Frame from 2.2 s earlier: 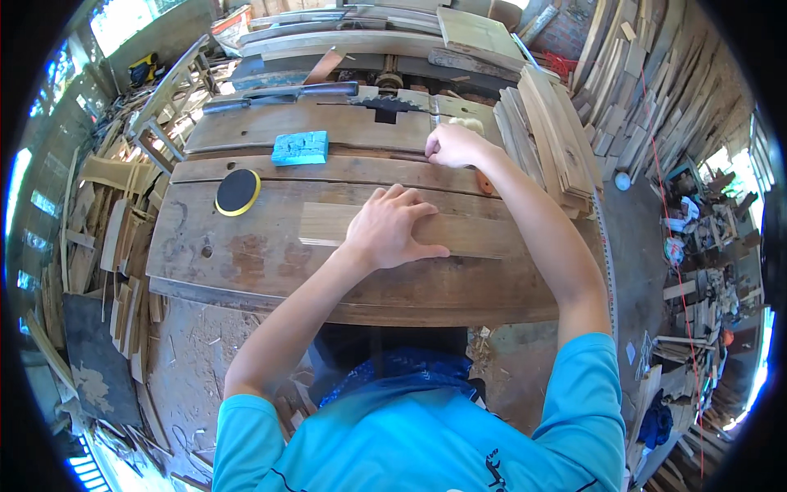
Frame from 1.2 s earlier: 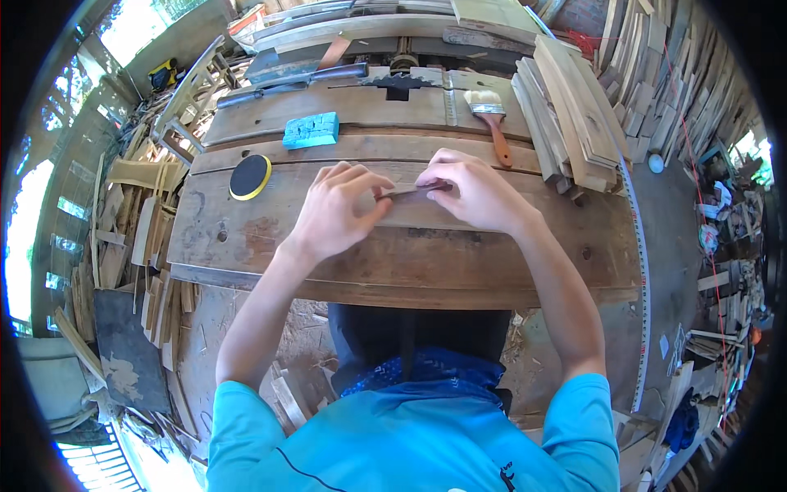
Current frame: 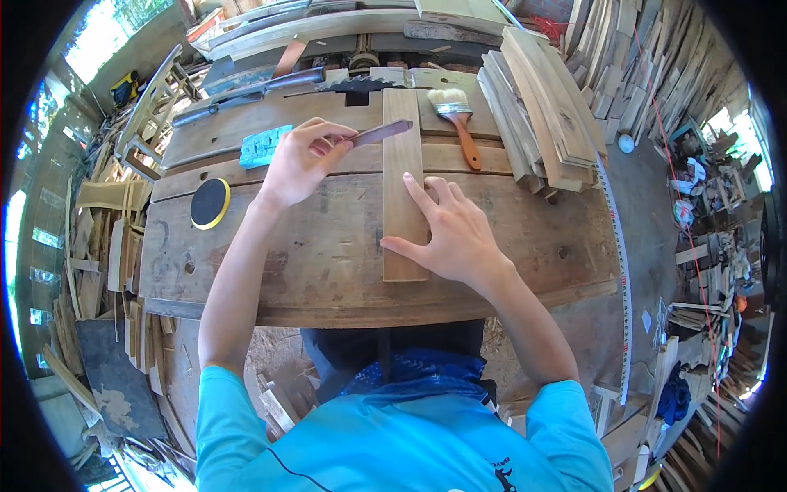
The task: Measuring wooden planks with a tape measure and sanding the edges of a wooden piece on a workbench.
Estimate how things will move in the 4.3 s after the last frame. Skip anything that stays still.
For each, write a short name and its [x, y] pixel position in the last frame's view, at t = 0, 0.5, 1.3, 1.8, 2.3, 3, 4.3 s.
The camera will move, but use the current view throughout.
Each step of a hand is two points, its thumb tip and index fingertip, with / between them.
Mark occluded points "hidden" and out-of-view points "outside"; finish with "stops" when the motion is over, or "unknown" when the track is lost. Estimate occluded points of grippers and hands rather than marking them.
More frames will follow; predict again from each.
light wooden plank: [402, 182] [398, 168] [398, 158] stops
thin dark metal scraper blade: [373, 135] [379, 151] [401, 228] [400, 244] [397, 245] [398, 243] [394, 169]
left hand: [348, 149]/[353, 135] [351, 159]/[359, 146] [367, 235]/[378, 220] [371, 256]/[378, 241] [371, 248]/[381, 233] [365, 246]/[377, 230] [375, 176]/[378, 164]
right hand: [389, 242]/[414, 177] [387, 213]/[410, 155] [426, 233]/[422, 222] [426, 251]/[419, 239] [422, 249]/[422, 240] [420, 244]/[419, 237] [415, 174]/[414, 163]

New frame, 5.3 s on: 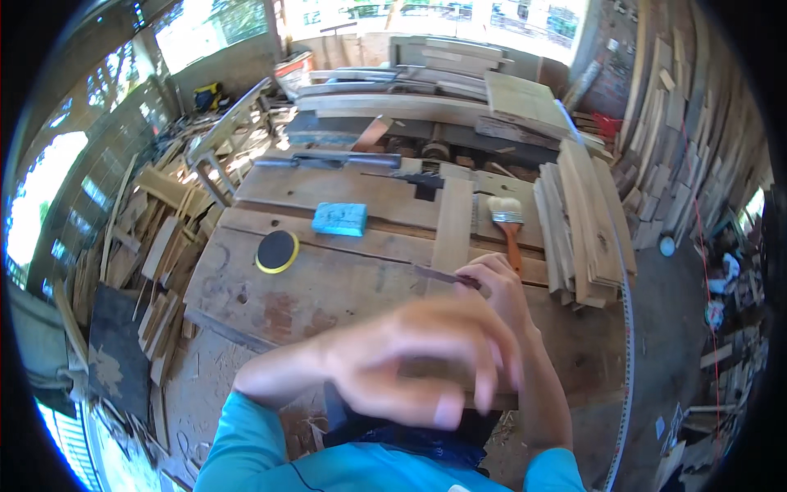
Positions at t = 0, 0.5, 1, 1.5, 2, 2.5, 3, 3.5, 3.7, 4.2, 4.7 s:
thin dark metal scraper blade: [445, 277] [435, 306] [450, 273] [445, 268] [437, 288] [436, 303] [436, 301] [446, 235] [450, 207] [437, 292] [435, 267]
left hand: [443, 399]/[459, 385] [409, 311]/[412, 300] [426, 276]/[422, 267] [425, 271]/[421, 264] [417, 291]/[414, 283] [416, 307]/[413, 298] [415, 300]/[413, 293] [429, 235]/[426, 228] [434, 211]/[430, 205] [412, 293]/[413, 287] [418, 264]/[414, 258]
right hand: [457, 285]/[459, 274] [455, 312]/[453, 303] [466, 281]/[465, 273] [464, 276]/[464, 269] [458, 295]/[458, 287] [458, 308]/[457, 302] [456, 305]/[454, 299] [463, 240]/[463, 237] [466, 214]/[465, 212] [458, 294]/[457, 291] [458, 267]/[457, 267]

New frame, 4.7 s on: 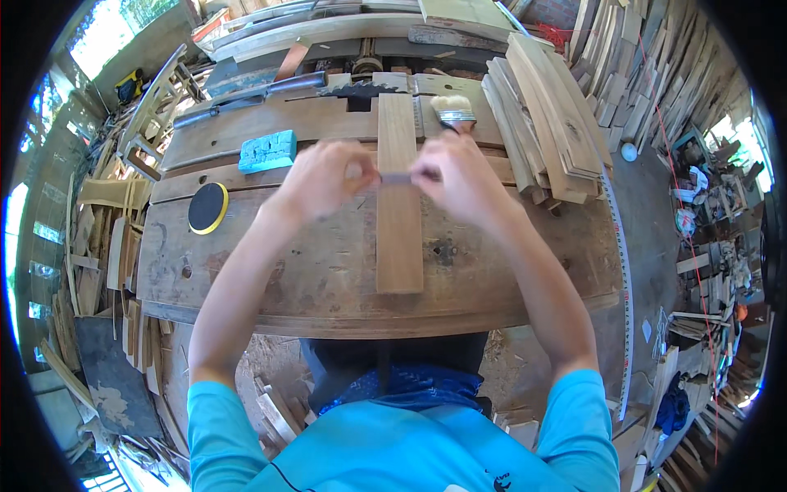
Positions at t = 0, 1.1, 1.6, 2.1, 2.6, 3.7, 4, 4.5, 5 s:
thin dark metal scraper blade: [395, 178] [403, 111] [404, 168] [401, 221] [400, 148] stops
left hand: [375, 178]/[369, 173] [387, 113]/[382, 110] [383, 170]/[378, 165] [376, 217]/[374, 210] [383, 151]/[379, 141] [378, 153]/[377, 138] [381, 151]/[376, 143] [379, 150]/[379, 141] [377, 153]/[383, 141]
right hand: [422, 175]/[420, 175] [420, 118]/[420, 113] [427, 171]/[427, 165] [428, 214]/[427, 211] [418, 151]/[418, 144] [429, 150]/[428, 138] [429, 150]/[431, 146] [430, 150]/[424, 138] [430, 153]/[423, 140]

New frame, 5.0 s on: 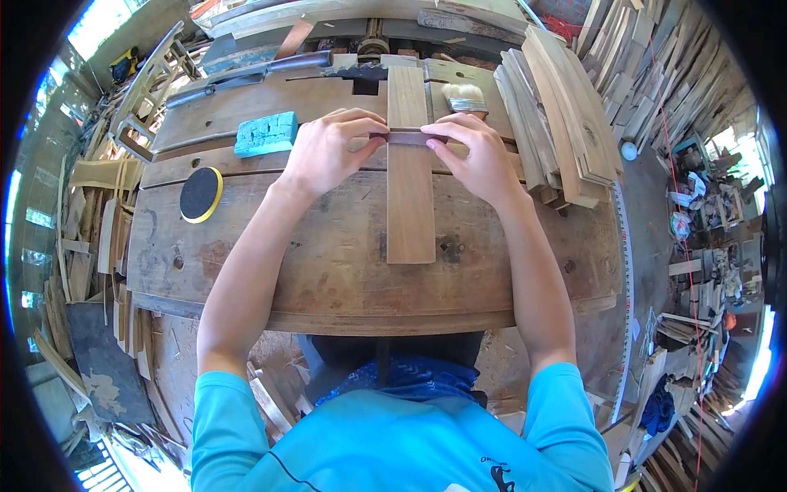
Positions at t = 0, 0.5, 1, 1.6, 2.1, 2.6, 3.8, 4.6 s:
thin dark metal scraper blade: [407, 137] [408, 134] [406, 142] [407, 192] [409, 186] [409, 183] [413, 229] [405, 68]
left hand: [377, 141]/[383, 129] [381, 143]/[382, 130] [381, 147]/[383, 135] [378, 199]/[381, 191] [379, 194]/[384, 184] [377, 189]/[383, 180] [380, 231]/[388, 220] [391, 71]/[388, 69]
right hand: [433, 143]/[426, 129] [435, 141]/[428, 129] [432, 150]/[428, 138] [435, 201]/[433, 193] [434, 197]/[435, 192] [434, 194]/[435, 189] [436, 233]/[438, 229] [421, 71]/[420, 69]

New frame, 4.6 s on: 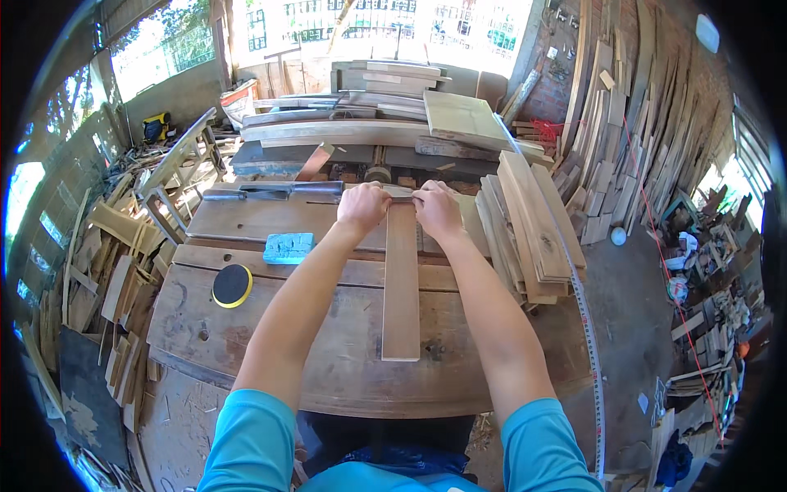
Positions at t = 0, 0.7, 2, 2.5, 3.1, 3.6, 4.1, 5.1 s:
thin dark metal scraper blade: [401, 199] [402, 209] [389, 329] [399, 335] [398, 326] [398, 323] [398, 326] [401, 339]
left hand: [389, 201]/[387, 200] [389, 212]/[389, 212] [367, 338]/[369, 325] [385, 388]/[400, 320] [390, 369]/[398, 304] [391, 359]/[396, 314] [375, 333]/[388, 322] [375, 337]/[387, 328]
right hand: [414, 202]/[413, 199] [416, 213]/[415, 209] [409, 336]/[406, 327] [419, 344]/[416, 334] [419, 334]/[415, 323] [418, 337]/[418, 327] [413, 334]/[411, 325] [415, 343]/[413, 336]

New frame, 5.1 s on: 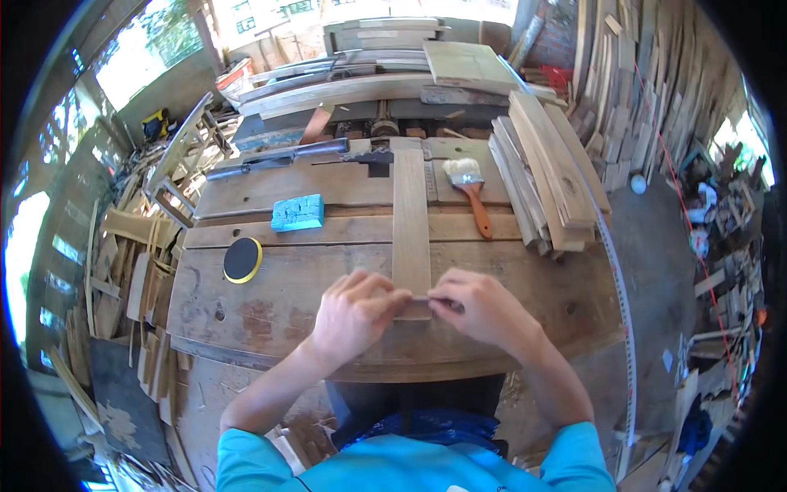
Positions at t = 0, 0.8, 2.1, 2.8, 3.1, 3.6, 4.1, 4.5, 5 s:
thin dark metal scraper blade: [419, 300] [415, 247] [405, 251] [417, 250] [419, 253] [420, 262] [418, 292] [412, 274] [412, 288]
left hand: [392, 300]/[403, 289] [389, 431]/[320, 417] unknown
right hand: [434, 303]/[432, 295] [435, 257]/[434, 251] [425, 259]/[423, 252] [439, 259]/[437, 251] [438, 260]/[436, 251] [438, 270]/[434, 262] [434, 299]/[433, 293] [436, 279]/[430, 270] [435, 294]/[432, 287]

